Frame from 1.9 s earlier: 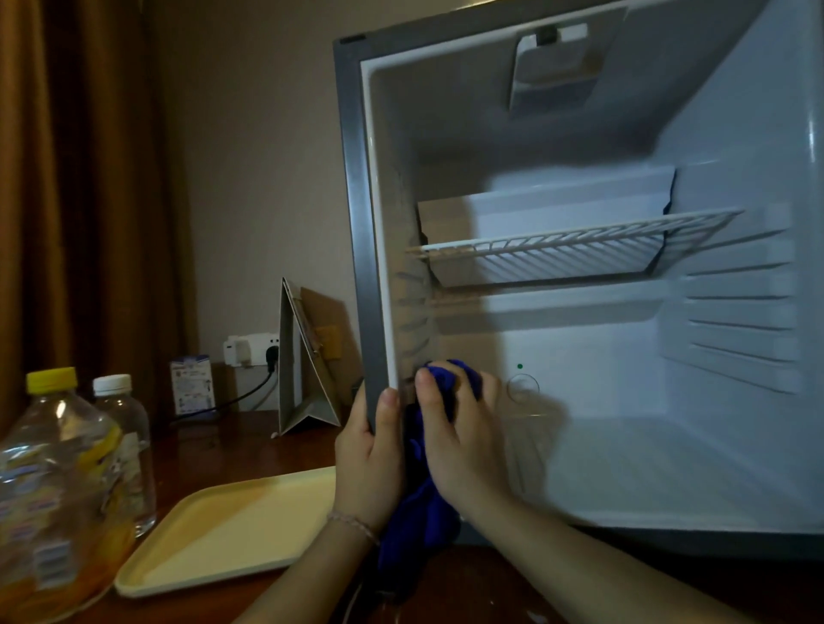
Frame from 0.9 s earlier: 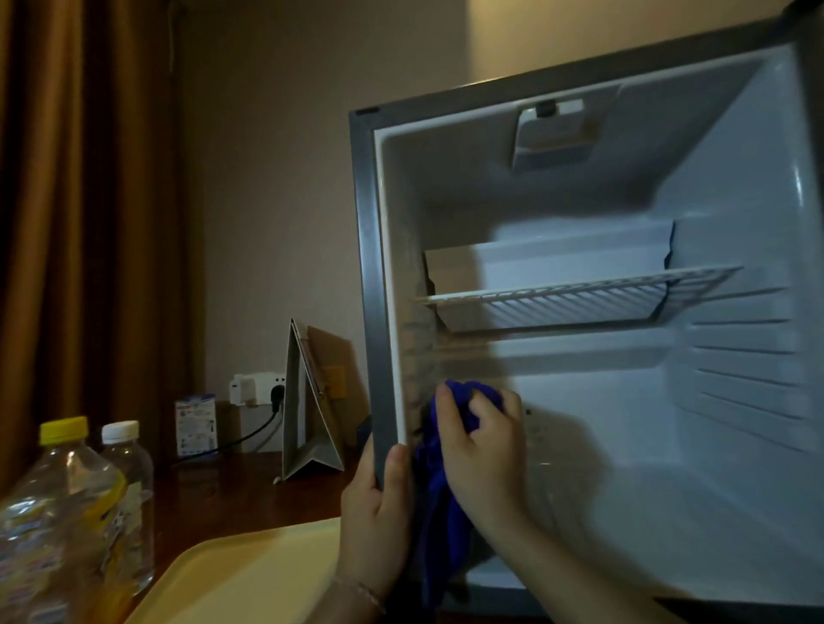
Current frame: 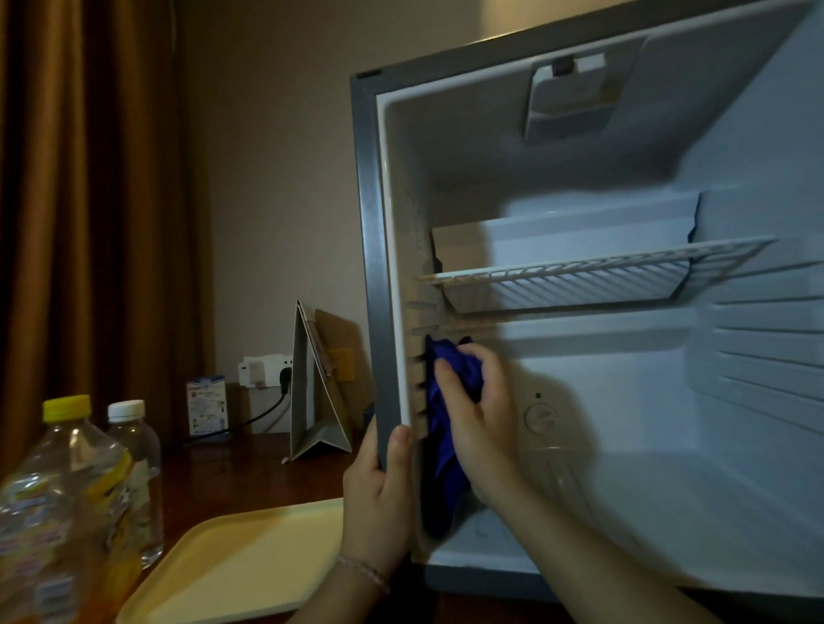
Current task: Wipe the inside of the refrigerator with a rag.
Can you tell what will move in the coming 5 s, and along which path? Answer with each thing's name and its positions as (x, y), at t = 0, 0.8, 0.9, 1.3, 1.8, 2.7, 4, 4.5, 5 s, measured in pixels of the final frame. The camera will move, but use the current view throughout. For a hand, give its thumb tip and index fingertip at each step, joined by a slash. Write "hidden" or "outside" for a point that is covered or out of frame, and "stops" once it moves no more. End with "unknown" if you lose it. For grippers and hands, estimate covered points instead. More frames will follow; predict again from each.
blue rag: (444, 435) (440, 410) (440, 416) (428, 434) (440, 397) (435, 369) (438, 445) (432, 398) (442, 449)
left hand: (405, 429)/(419, 423) (401, 430)/(419, 431) (402, 430)/(419, 435) (398, 427)/(423, 439) (401, 423)/(415, 424) (399, 426)/(419, 426) (391, 426)/(412, 464) stops
right hand: (440, 364)/(450, 350) (452, 342)/(450, 336) (452, 348)/(450, 344) (426, 372)/(435, 360) (440, 322)/(438, 331) (441, 299)/(439, 295) (454, 383)/(450, 393) (441, 325)/(442, 335) (452, 387)/(446, 410)

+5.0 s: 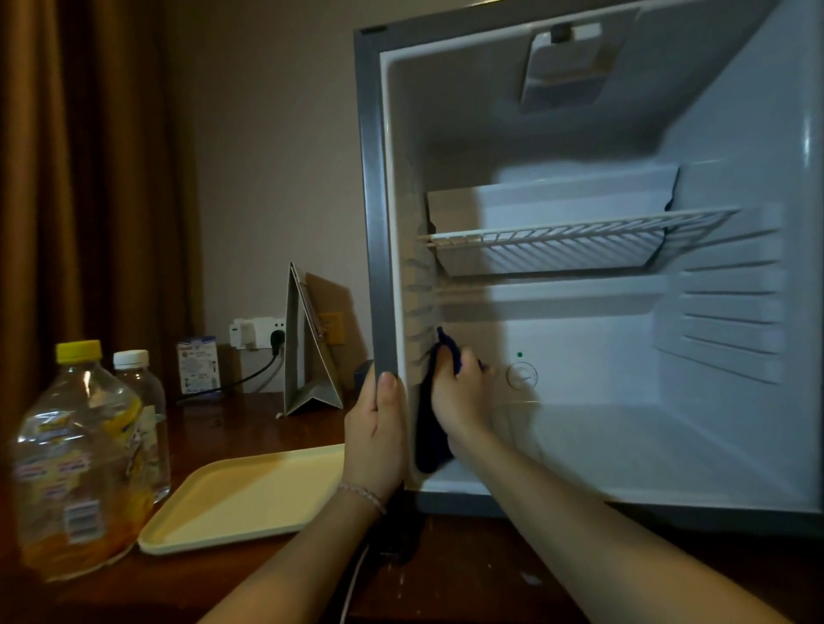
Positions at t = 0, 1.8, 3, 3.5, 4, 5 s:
blue rag: (431, 399) (424, 224) (402, 145) (404, 186) (408, 199) (419, 214)
left hand: (388, 373)/(404, 407) (356, 114)/(377, 149) (361, 98)/(403, 134) (361, 103)/(396, 178) (363, 114)/(394, 183) (361, 118)/(388, 182)
right hand: (442, 343)/(436, 365) (439, 172)/(436, 215) (413, 88)/(410, 107) (414, 108)/(414, 124) (418, 109)/(421, 119) (418, 133)/(420, 140)

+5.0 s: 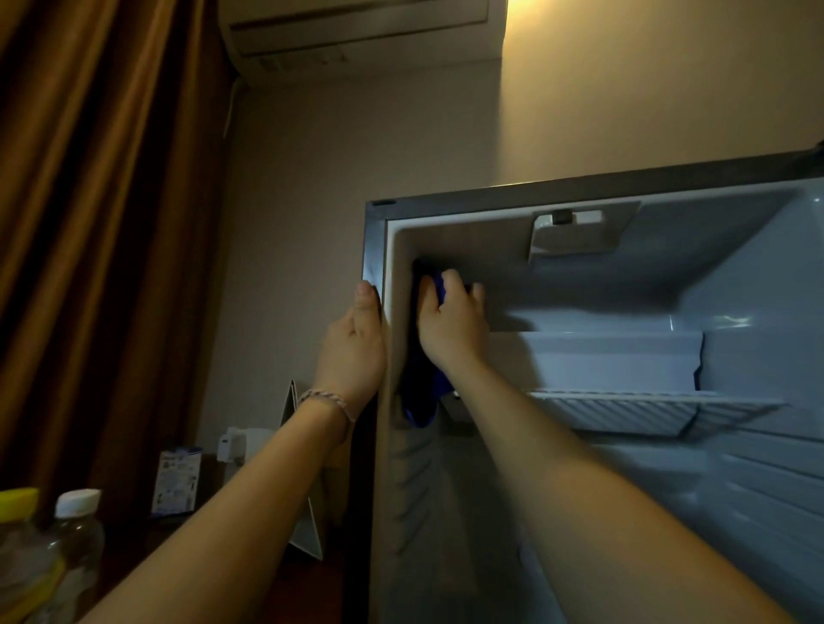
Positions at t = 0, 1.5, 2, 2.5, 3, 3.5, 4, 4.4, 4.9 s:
blue rag: (422, 358) (517, 413) (623, 400) (521, 365) (518, 420) (641, 415) (537, 350) (532, 349) (494, 355)
left hand: (364, 276)/(389, 333) (363, 287)/(383, 347) (359, 289)/(377, 347) (359, 294)/(386, 346) (360, 296)/(384, 349) stops
right hand: (426, 282)/(429, 285) (456, 384)/(494, 393) (576, 346)/(631, 368) (408, 351)/(441, 377) (464, 370)/(504, 389) (596, 366)/(634, 379) (462, 349)/(454, 330) (461, 369)/(451, 328) (468, 354)/(465, 286)

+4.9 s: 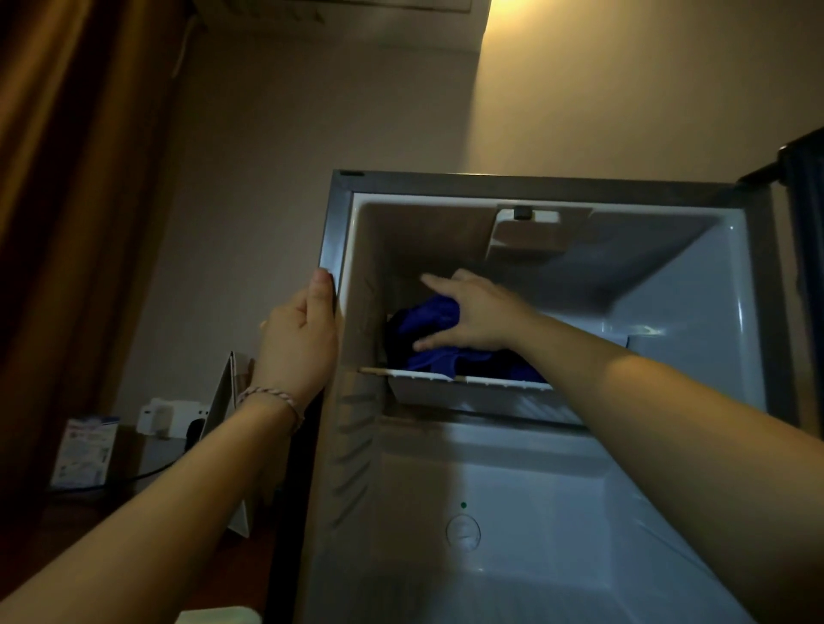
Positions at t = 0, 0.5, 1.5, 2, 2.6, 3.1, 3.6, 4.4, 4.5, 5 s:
blue rag: (444, 341) (444, 348) (443, 355) (445, 355) (516, 351) (487, 353) (444, 353) (545, 360) (562, 361) (592, 362)
right hand: (420, 338)/(423, 271) (394, 300)/(423, 317) (417, 358)/(428, 328) (416, 343)/(427, 323) (488, 337)/(507, 321) (455, 352)/(463, 338) (404, 337)/(415, 321) (525, 350)/(535, 330) (543, 349)/(552, 330) (567, 344)/(574, 321)

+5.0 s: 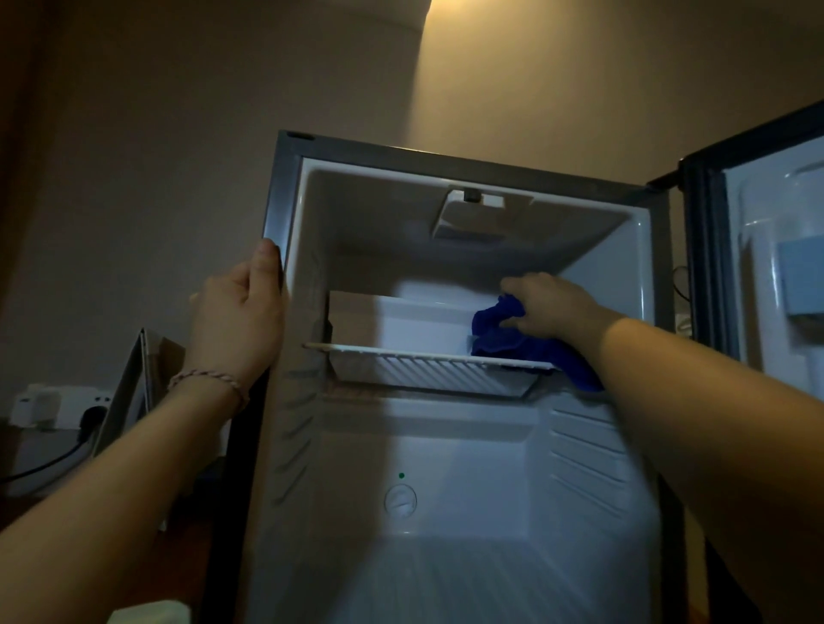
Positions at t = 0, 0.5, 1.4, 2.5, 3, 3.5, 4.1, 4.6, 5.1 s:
blue rag: (521, 340) (435, 331) (417, 317) (422, 321) (418, 330) (390, 323) (458, 329) (495, 337) (423, 331)
left hand: (262, 236)/(271, 307) (263, 236)/(279, 308) (270, 239)/(280, 310) (269, 237)/(277, 305) (272, 238)/(283, 301) (267, 237)/(287, 299) (270, 232)/(282, 299) (267, 235)/(274, 308) (267, 234)/(275, 308)
right hand: (501, 323)/(508, 302) (389, 323)/(399, 307) (391, 286)/(386, 254) (385, 284)/(367, 257) (367, 296)/(369, 273) (339, 281)/(350, 282) (435, 285)/(450, 307) (476, 291)/(489, 307) (367, 297)/(388, 295)

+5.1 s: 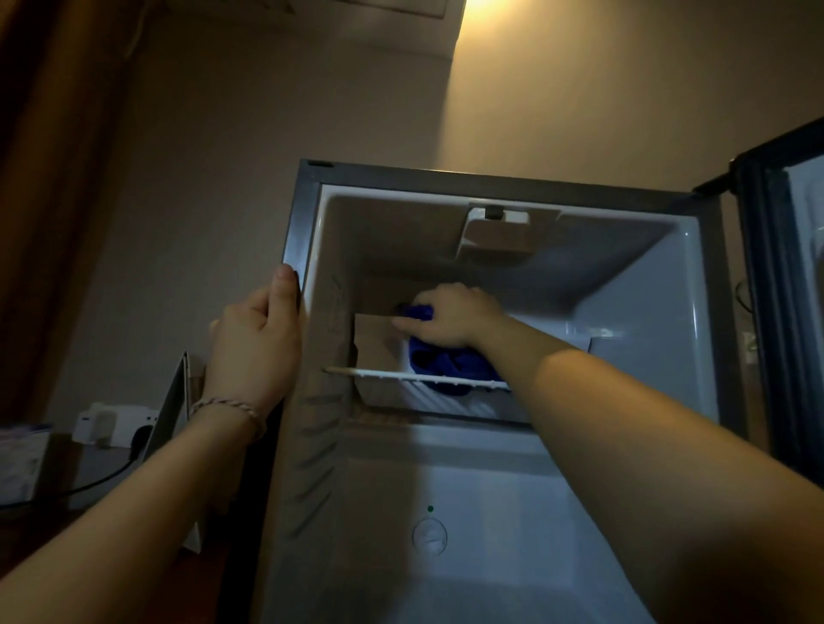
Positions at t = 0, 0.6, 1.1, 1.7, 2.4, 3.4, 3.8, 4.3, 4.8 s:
blue rag: (451, 354) (497, 354) (512, 355) (465, 355) (487, 354) (526, 354) (470, 341) (494, 358) (499, 360)
right hand: (391, 320)/(414, 317) (487, 307)/(491, 323) (503, 303)/(506, 324) (440, 306)/(438, 311) (484, 297)/(485, 313) (537, 322)/(540, 324) (381, 315)/(390, 314) (490, 318)/(485, 319) (448, 369)/(474, 321)

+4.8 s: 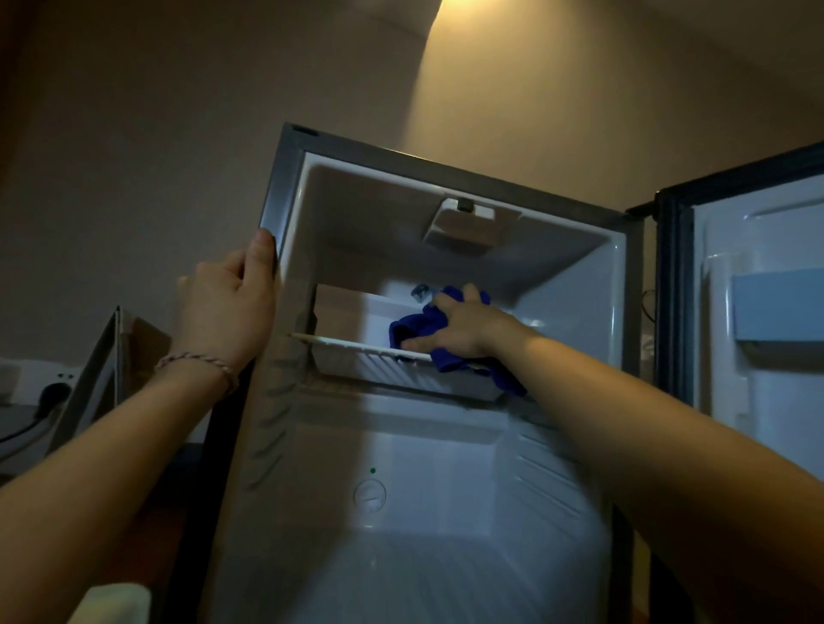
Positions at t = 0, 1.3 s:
blue rag: (451, 340) (517, 363)
left hand: (264, 225)/(265, 301) (305, 267)/(263, 220)
right hand: (405, 344)/(431, 302) (476, 349)/(485, 333)

